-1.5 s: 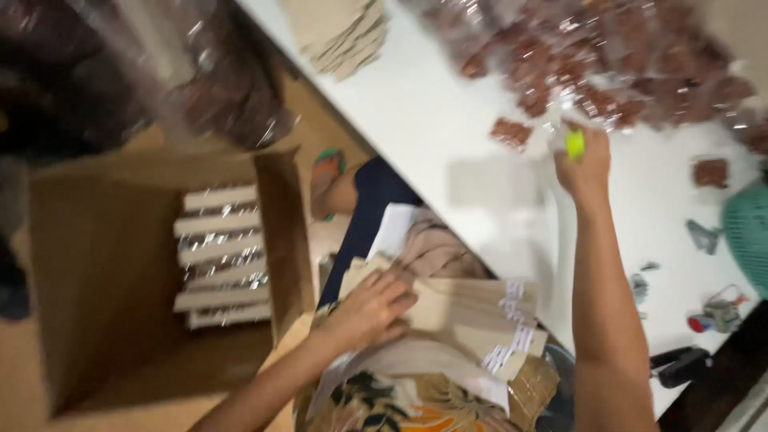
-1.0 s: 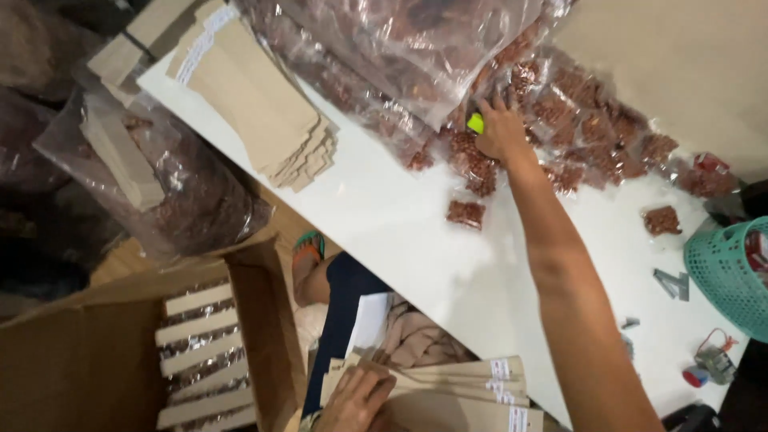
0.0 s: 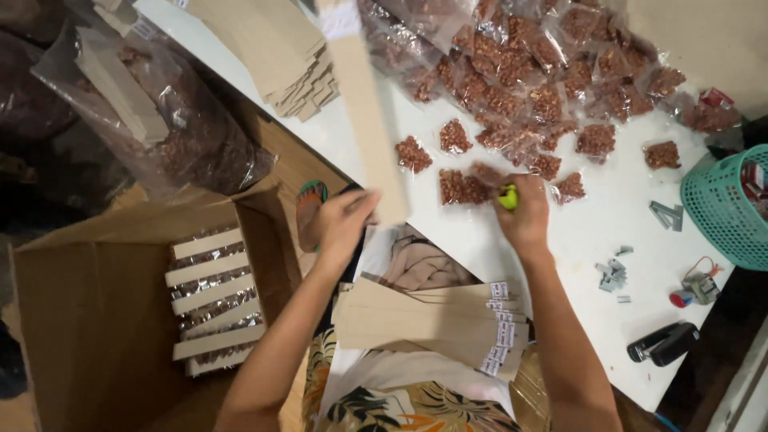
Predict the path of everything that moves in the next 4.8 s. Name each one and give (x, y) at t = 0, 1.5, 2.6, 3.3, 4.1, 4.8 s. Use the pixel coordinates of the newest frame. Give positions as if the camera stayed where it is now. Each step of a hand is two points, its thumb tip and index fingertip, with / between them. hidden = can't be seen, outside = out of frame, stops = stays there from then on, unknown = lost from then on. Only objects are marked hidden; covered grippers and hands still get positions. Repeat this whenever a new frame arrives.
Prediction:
lime green stapler: (509, 197) (506, 187) (554, 195) (518, 237) (467, 184) (502, 185)
labelled cardboard strip: (362, 108) (513, 100) (434, 108) (446, 99) (476, 110) (375, 114)
small peanut packet: (482, 184) (473, 220) (450, 226) (451, 236) (433, 234) (418, 233)
small peanut packet: hidden hidden (546, 173) (456, 226) (446, 234) (420, 222)
small peanut packet: (452, 187) (452, 187) (452, 187) (452, 187) (450, 200) (448, 212)
left hand: (380, 196)/(376, 193) (469, 211)/(469, 213) (436, 198)/(436, 193) (436, 205)/(443, 202) (436, 223)/(443, 220) (403, 203)/(405, 191)
right hand: (498, 197)/(504, 185) (527, 136)/(509, 154) (524, 181)/(536, 188) (484, 233)/(497, 217) (467, 143)/(462, 158) (465, 189)/(471, 173)

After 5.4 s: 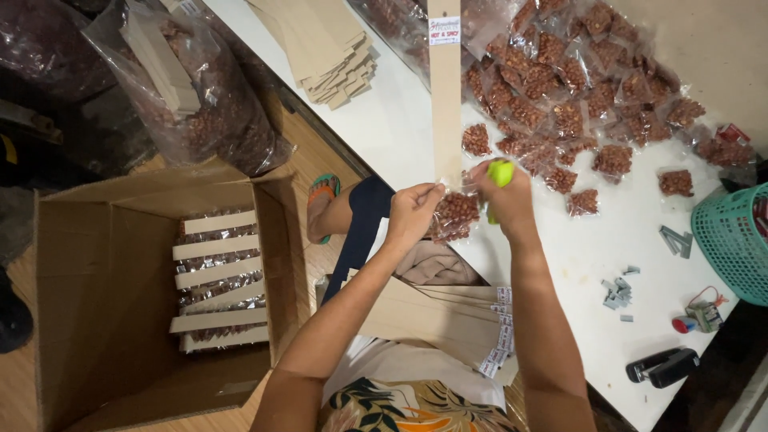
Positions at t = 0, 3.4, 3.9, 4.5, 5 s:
lime green stapler: (499, 180) (463, 265) (427, 280) (444, 313) (407, 258)
labelled cardboard strip: (445, 96) (414, 142) stops
right hand: (468, 176)/(475, 171) (473, 287)/(467, 289) (453, 261)/(440, 253) (438, 310)/(438, 291) (433, 263)/(430, 274)

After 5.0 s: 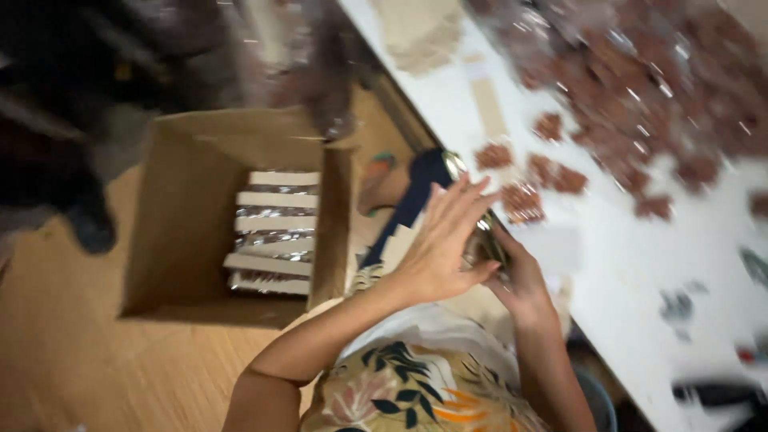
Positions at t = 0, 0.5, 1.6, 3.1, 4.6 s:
lime green stapler: (473, 210) (488, 218) (488, 216) (498, 248) (592, 200)
labelled cardboard strip: (491, 118) (491, 118) (491, 118) (491, 118) (571, 112)
small peanut packet: (524, 212) (524, 212) (524, 212) (524, 212) (524, 236)
small peanut packet: (521, 203) (521, 203) (521, 203) (521, 203) (528, 227)
small peanut packet: (517, 193) (517, 193) (517, 193) (517, 193) (531, 217)
small peanut packet: (493, 157) (493, 157) (493, 157) (493, 157) (540, 202)
left hand: (501, 266)/(497, 195) (513, 289)/(544, 210) (501, 228)/(482, 202) (504, 272)/(491, 227) (525, 196)/(535, 186)
right hand: (494, 226)/(486, 239) (500, 234)/(489, 233) (635, 319)/(645, 312) (519, 233)/(500, 255) (562, 193)/(570, 190)

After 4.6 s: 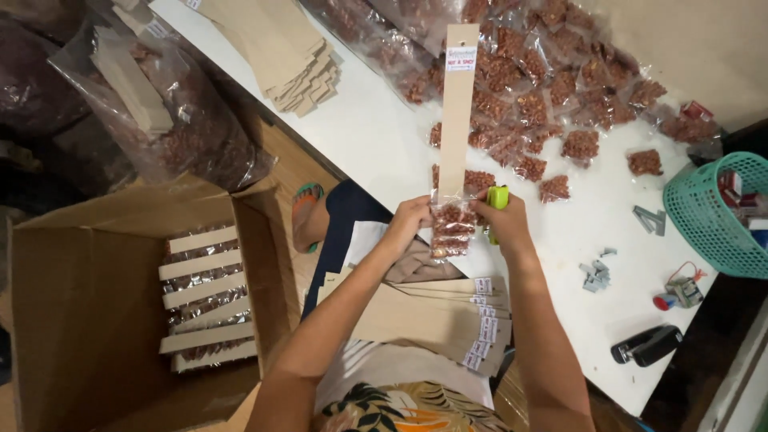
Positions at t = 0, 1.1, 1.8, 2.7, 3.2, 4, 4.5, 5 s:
lime green stapler: (497, 204) (493, 186) (502, 202) (485, 198) (510, 185) (473, 178) (477, 185) (486, 186)
labelled cardboard strip: (455, 126) (493, 132) (418, 158) (438, 147) (453, 148) (413, 158) (417, 156) (417, 166)
small peanut packet: (449, 248) (456, 262) (451, 264) (450, 267) (453, 268) (459, 267) stops
small peanut packet: (450, 239) (459, 253) (450, 255) (450, 255) (454, 259) stops
small peanut packet: (451, 228) (461, 243) (448, 244) (450, 245) (454, 249) stops
small peanut packet: (452, 216) (464, 234) (446, 232) (449, 234) stops
small peanut packet: (478, 181) (478, 181) (478, 181) (448, 221) (456, 230) (441, 228) stops
left hand: (438, 212)/(445, 199) (456, 218)/(460, 216) (429, 210)/(427, 205) (437, 200)/(441, 204) (441, 211)/(445, 212) (422, 211)/(425, 211) (424, 202)/(425, 201) (427, 202)/(428, 203)
right hand: (469, 203)/(476, 197) (500, 150)/(487, 172) (481, 212)/(510, 196) (458, 205)/(465, 194) (525, 152)/(504, 168) (463, 189)/(482, 177) (468, 197)/(482, 188) (465, 195)/(486, 195)

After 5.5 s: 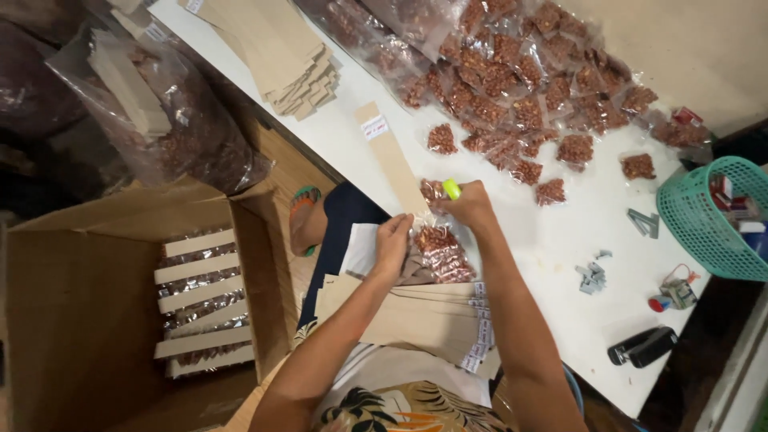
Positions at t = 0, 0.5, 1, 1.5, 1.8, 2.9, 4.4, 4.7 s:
lime green stapler: (451, 190) (516, 244) (554, 215) (504, 190) (535, 178) (557, 196) (559, 219) (549, 253)
labelled cardboard strip: (398, 175) (462, 154) (455, 160) (465, 153) (494, 152) (455, 171) (444, 176) (447, 176)
small peanut packet: (452, 274) (462, 268) (461, 270) (460, 269) (462, 265) (469, 281) stops
small peanut packet: (449, 264) (462, 257) (461, 258) (461, 258) (465, 255) (469, 268) stops
small peanut packet: (444, 256) (462, 246) (461, 247) (462, 247) (468, 245) (468, 255) stops
small peanut packet: (439, 246) (462, 234) (460, 235) (463, 237) (471, 236) (467, 242) stops
small peanut packet: (434, 236) (461, 222) (459, 222) (463, 227) (474, 227) (466, 229) stops
small peanut packet: (433, 194) (503, 206) (509, 226) (463, 215) (476, 217) (464, 217) stops
small peanut packet: (550, 191) (550, 191) (550, 191) (550, 191) (545, 193) (527, 202) hidden (565, 240)
left hand: (411, 215)/(412, 215) (451, 192)/(451, 191) (447, 187)/(446, 187) (457, 188)/(457, 189) (471, 194)/(475, 197) (460, 193)/(453, 187) (442, 198)/(440, 195) (444, 198)/(444, 194)
right hand: (429, 211)/(448, 205) (507, 246)/(521, 233) (513, 216)/(522, 207) (477, 188)/(483, 185) (559, 145)/(532, 159) (527, 203)/(539, 201) (544, 220)/(566, 218) (540, 256)/(556, 251)

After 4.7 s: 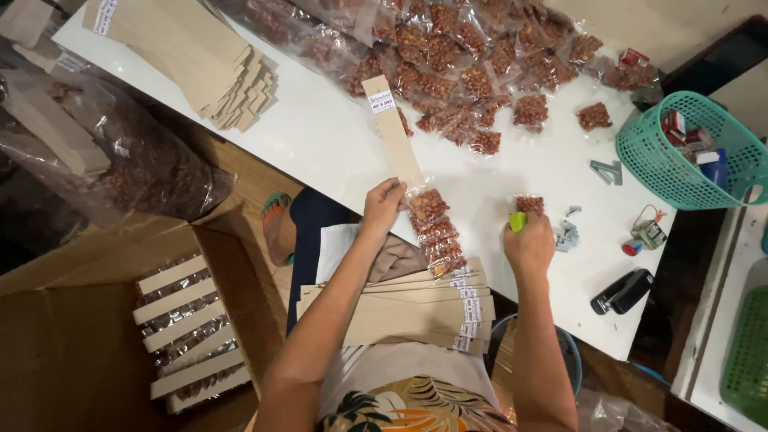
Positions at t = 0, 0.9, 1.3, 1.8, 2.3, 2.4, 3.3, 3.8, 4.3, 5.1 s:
lime green stapler: (517, 221) (462, 159) (471, 147) (464, 146) (519, 185) (507, 165) (474, 136) (417, 120) (440, 124) (460, 161)
labelled cardboard strip: (404, 162) (424, 154) (446, 152) (443, 152) (420, 161) (433, 157) (445, 152) (385, 166) (380, 169) (410, 153)
small peanut packet: (426, 204) (435, 208) (447, 212) (445, 212) (436, 208) (437, 211) (445, 211) (421, 217) (419, 216) (431, 215)
small peanut packet: (529, 206) (434, 199) (448, 202) (445, 201) (434, 195) (435, 201) (445, 200) (415, 206) (412, 207) (429, 203)
small peanut packet: (485, 142) (485, 142) (486, 157) (486, 175) (487, 192) (469, 203) (447, 190) (409, 196) (404, 197) (426, 192)
small peanut packet: (404, 122) (404, 122) (404, 122) (404, 122) (404, 122) (404, 122) (404, 122) (390, 121) (425, 149) (423, 181)
left hand: (405, 185)/(405, 181) (419, 176)/(422, 179) (435, 183)/(440, 186) (430, 177)/(435, 179) (415, 168)/(417, 164) (420, 169)/(425, 164) (437, 173)/(439, 171) (389, 185)/(392, 182) (383, 176)/(377, 175) (408, 163)/(415, 168)
right hand: (509, 225)/(524, 218) (439, 173)/(445, 155) (482, 104)/(473, 129) (457, 108)/(457, 131) (501, 194)/(504, 179) (474, 177)/(479, 157) (489, 96)/(474, 117) (401, 119)/(409, 118) (425, 148)/(428, 130) (435, 174)/(435, 154)

